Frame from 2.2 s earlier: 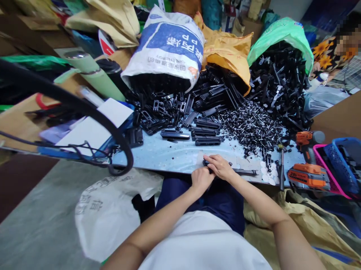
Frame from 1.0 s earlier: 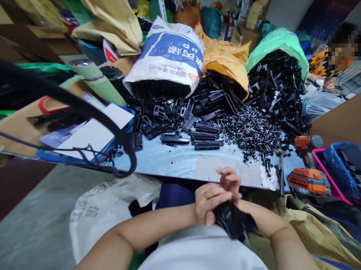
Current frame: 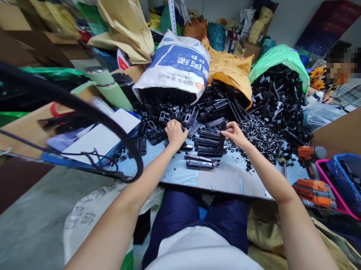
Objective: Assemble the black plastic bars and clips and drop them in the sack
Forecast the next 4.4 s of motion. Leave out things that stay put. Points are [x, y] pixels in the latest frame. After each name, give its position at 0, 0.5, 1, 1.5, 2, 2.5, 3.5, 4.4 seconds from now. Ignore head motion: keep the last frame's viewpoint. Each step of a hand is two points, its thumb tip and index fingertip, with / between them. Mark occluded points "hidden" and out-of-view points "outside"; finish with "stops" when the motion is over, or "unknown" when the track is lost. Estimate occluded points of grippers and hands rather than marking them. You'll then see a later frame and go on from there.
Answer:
black plastic bar: [222, 140] [233, 182] [226, 180] [223, 176] [216, 182] [209, 176] [206, 180] [203, 178]
small black plastic clip: hidden [205, 169] [213, 173] [220, 170] hidden hidden hidden hidden
black plastic lever piece: hidden hidden hidden hidden hidden hidden [250, 168] [222, 189]
left hand: [184, 128]/[180, 125] [206, 174]/[208, 169] [217, 174]/[219, 167] [216, 174]/[220, 163] [203, 183]/[208, 169] [207, 178]/[217, 176] [234, 176]/[234, 171] [221, 195]/[217, 177]
right hand: [222, 132]/[225, 127] [224, 187]/[222, 178] [224, 172]/[218, 162] [222, 178]/[220, 162] [261, 128]/[261, 125] [274, 124]/[280, 123] [246, 174]/[237, 164] [226, 192]/[230, 188]

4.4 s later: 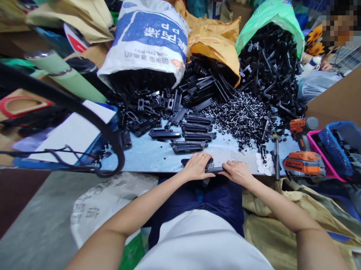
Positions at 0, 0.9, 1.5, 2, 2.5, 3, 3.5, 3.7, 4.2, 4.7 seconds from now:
black plastic bar: [196, 162] [195, 164] [209, 161] [209, 161] [207, 161] [208, 161] [208, 162] [208, 161] [208, 160] [214, 169]
black plastic lever piece: [217, 170] [218, 167] [231, 165] [231, 165] hidden hidden hidden hidden hidden hidden
left hand: [214, 176]/[210, 160] [214, 173]/[208, 164] [227, 130]/[227, 128] [224, 127]/[225, 127] [190, 157]/[189, 156] [193, 157]/[198, 153] [194, 161]/[195, 157] [196, 159]/[199, 155] [194, 162]/[195, 159] [209, 159]/[205, 163]
right hand: [219, 173]/[224, 168] [220, 170]/[225, 165] [243, 140]/[245, 138] [240, 135]/[239, 132] [223, 160]/[223, 161] [219, 160]/[220, 161] [222, 164]/[219, 160] [222, 165]/[218, 160] [223, 170]/[220, 160] [223, 174]/[230, 170]

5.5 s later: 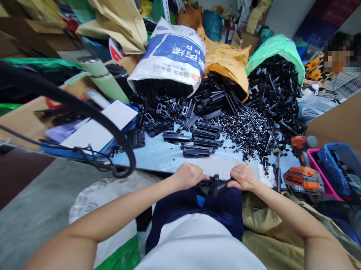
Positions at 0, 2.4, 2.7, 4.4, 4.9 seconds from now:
orange cordless drill: [303, 159] [215, 102] [213, 108] hidden [240, 111]
left hand: [210, 175]/[198, 178] [226, 141]/[218, 130] [225, 141]/[218, 130] [215, 165]/[211, 146] [210, 165]/[207, 146]
right hand: [227, 187]/[233, 181] [206, 103]/[211, 104] [207, 118]/[209, 116] unknown

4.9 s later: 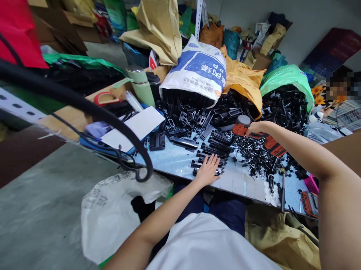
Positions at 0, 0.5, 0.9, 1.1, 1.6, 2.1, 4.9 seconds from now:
orange cordless drill: [257, 133] [257, 141] [253, 145] [251, 146] [242, 156] hidden [304, 182]
right hand: [244, 137]/[248, 135] [248, 145]/[250, 144] [246, 151]/[246, 150] [244, 153]/[242, 152] [239, 166]/[238, 163] unknown

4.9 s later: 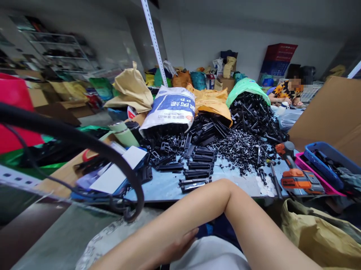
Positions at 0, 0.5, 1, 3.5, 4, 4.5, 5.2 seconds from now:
black plastic bar: [171, 167] [171, 167] [171, 167] [172, 164] [198, 168] [209, 185] [219, 190]

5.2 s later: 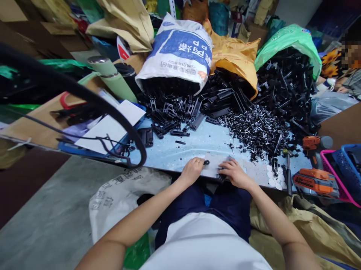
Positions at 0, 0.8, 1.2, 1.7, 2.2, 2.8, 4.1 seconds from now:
black plastic bar: [225, 172] [225, 161] [228, 164] [226, 166] [227, 164] [221, 158] [207, 166]
small black plastic clip: [205, 162] [213, 161] [209, 152] [214, 153] [215, 159] [219, 152] hidden
left hand: [203, 164]/[203, 162] [215, 162]/[217, 155] [209, 154]/[212, 146] [213, 153]/[215, 144] [218, 159]/[221, 154] [216, 156]/[220, 146] [222, 177]/[220, 164]
right hand: [226, 173]/[217, 171] [219, 165]/[214, 153] [225, 158]/[220, 148] [213, 180]/[207, 168] [224, 155]/[219, 146] [220, 159]/[216, 145] [227, 178]/[229, 174]

